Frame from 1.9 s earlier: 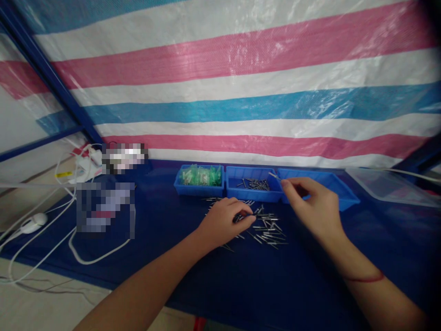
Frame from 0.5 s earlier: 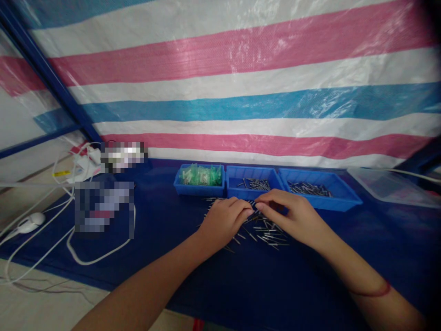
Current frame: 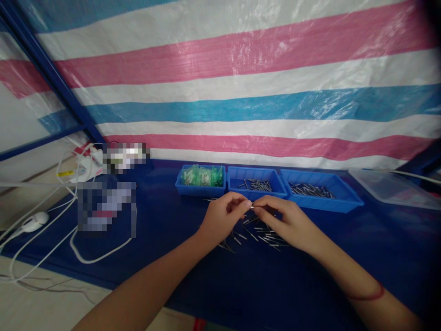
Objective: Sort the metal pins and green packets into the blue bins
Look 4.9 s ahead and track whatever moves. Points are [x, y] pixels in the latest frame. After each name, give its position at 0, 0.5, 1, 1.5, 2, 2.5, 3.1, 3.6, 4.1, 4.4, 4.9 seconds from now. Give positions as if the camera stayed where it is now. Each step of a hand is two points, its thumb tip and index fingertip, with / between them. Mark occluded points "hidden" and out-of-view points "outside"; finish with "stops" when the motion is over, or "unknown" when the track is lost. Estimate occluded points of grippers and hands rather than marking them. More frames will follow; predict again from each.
long metal pin: hidden hidden hidden hidden hidden hidden hidden [294, 280] [319, 290] stops
left hand: [250, 205]/[248, 206] [251, 203]/[250, 206] [250, 202]/[249, 204] [249, 203]/[249, 206] [255, 229]/[253, 221] [258, 231]/[256, 226] [260, 233]/[258, 228] [263, 237]/[257, 225] [257, 222]/[253, 222] [246, 204]/[246, 207] [252, 211]/[253, 210]
right hand: [256, 209]/[252, 215] [252, 213]/[247, 220] [252, 209]/[246, 210] [258, 202]/[258, 206] [305, 178]/[307, 182] [285, 187]/[284, 188] [274, 194]/[272, 194] [271, 195]/[269, 197] [267, 197]/[265, 200] [259, 205]/[257, 206] [258, 206]/[254, 205]

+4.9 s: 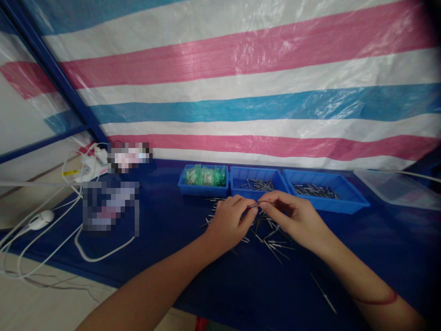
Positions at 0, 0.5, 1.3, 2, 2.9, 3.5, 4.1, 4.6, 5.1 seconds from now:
thin metal pin: [256, 206] [256, 208] [267, 187] hidden hidden hidden hidden hidden hidden
long metal pin: [325, 293] [325, 293] [325, 293] [325, 293] [325, 293] [332, 292] [270, 199] [266, 200] [270, 194]
left hand: [256, 211]/[257, 210] [261, 215]/[260, 214] [261, 216]/[259, 206] [286, 276]/[293, 280] [272, 248]/[269, 245] [315, 283]/[329, 284] [269, 208]/[269, 210] [263, 198]/[263, 194] [260, 194]/[260, 193]
right hand: [262, 207]/[257, 205] [260, 209]/[258, 208] [277, 194]/[272, 195] [299, 187]/[299, 185] [289, 190]/[285, 192] [283, 194]/[279, 199] [273, 200]/[265, 204] [264, 206]/[263, 215] [271, 200]/[269, 197]

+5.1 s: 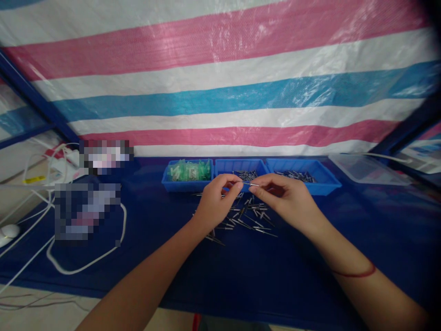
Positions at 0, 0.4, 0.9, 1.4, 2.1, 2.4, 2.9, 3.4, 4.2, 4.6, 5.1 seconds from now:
thin metal pin: hidden hidden hidden [246, 190] [249, 187] [249, 190] [257, 176] hidden hidden hidden hidden
left hand: [241, 186]/[242, 185] [240, 196]/[242, 196] [251, 213]/[245, 211] [246, 191]/[244, 194] [251, 193]/[253, 193] [251, 196]/[249, 194] [259, 203]/[254, 194] [260, 229]/[258, 225] [253, 212]/[252, 212] [249, 198]/[248, 195] [252, 199]/[252, 198]
right hand: [252, 191]/[251, 188] [295, 165]/[292, 165] [274, 175]/[272, 172] [253, 199]/[249, 193] [251, 189]/[250, 192] [252, 189]/[251, 189] [266, 178]/[264, 187] [282, 171]/[282, 168] [267, 181]/[263, 181] [251, 190]/[250, 190] [251, 192]/[250, 193]

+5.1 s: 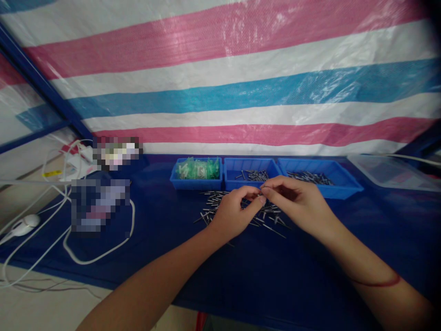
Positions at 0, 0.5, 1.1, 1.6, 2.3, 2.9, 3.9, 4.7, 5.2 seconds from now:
thin metal pin: [260, 192] [272, 180] hidden hidden hidden hidden hidden hidden hidden
thin metal pin: hidden hidden hidden hidden hidden hidden [263, 200] [260, 191] [259, 189]
left hand: [264, 200]/[264, 198] [267, 202]/[264, 191] [272, 232]/[270, 231] [261, 199]/[262, 196] [263, 198]/[260, 195] [277, 245]/[272, 228] [264, 204]/[264, 206] [259, 190]/[260, 190] [257, 189]/[257, 187]
right hand: [263, 192]/[262, 193] [279, 181]/[276, 187] [304, 173]/[309, 176] [265, 196]/[261, 197] [265, 194]/[259, 191] [315, 172]/[321, 178] [268, 202]/[263, 202] [263, 197]/[257, 197] [263, 195]/[261, 193]

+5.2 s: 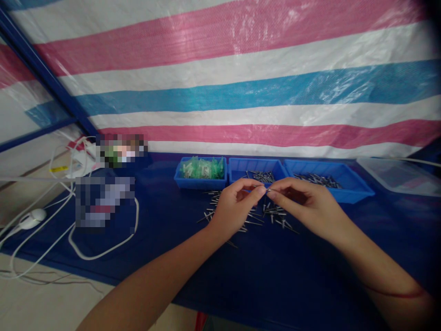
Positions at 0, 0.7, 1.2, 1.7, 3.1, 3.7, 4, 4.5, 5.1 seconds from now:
left hand: [265, 190]/[264, 188] [276, 235]/[272, 221] [269, 228]/[261, 220] [264, 216]/[261, 217] [260, 189]/[262, 189] [267, 199]/[269, 203] [251, 207]/[255, 208] [258, 211]/[255, 212] [264, 190]/[260, 190]
right hand: [271, 196]/[268, 194] [334, 169]/[338, 172] [304, 175]/[302, 175] [285, 187]/[282, 188] [268, 196]/[267, 190] [323, 166]/[323, 172] [317, 169]/[316, 175] [271, 200]/[272, 210] [267, 191]/[265, 191]

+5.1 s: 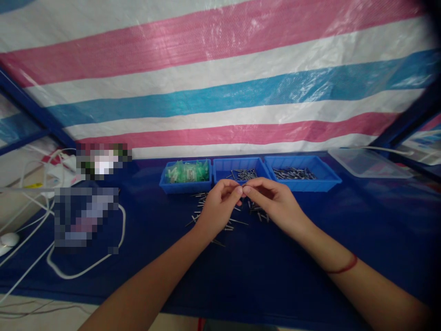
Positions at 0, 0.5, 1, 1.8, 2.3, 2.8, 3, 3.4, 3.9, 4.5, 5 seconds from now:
thin metal pin: hidden hidden hidden hidden [228, 198] [232, 198] [233, 199] [236, 204] [233, 198] hidden hidden
left hand: [243, 190]/[240, 190] [248, 197]/[250, 198] [246, 194]/[241, 194] [231, 206]/[236, 209] [219, 198]/[231, 198] [233, 202]/[236, 193] [232, 203]/[240, 208] [243, 211]/[241, 211] [236, 202]/[232, 201] [246, 231]/[249, 228] [236, 203]/[238, 203]
right hand: [244, 191]/[243, 191] [245, 191]/[244, 190] [246, 191]/[246, 193] [240, 198]/[240, 202] [213, 236]/[209, 227] [233, 213]/[229, 217] [240, 207]/[234, 204] [240, 207]/[236, 205] [242, 203]/[239, 205] [287, 163]/[293, 150] [240, 213]/[232, 208]

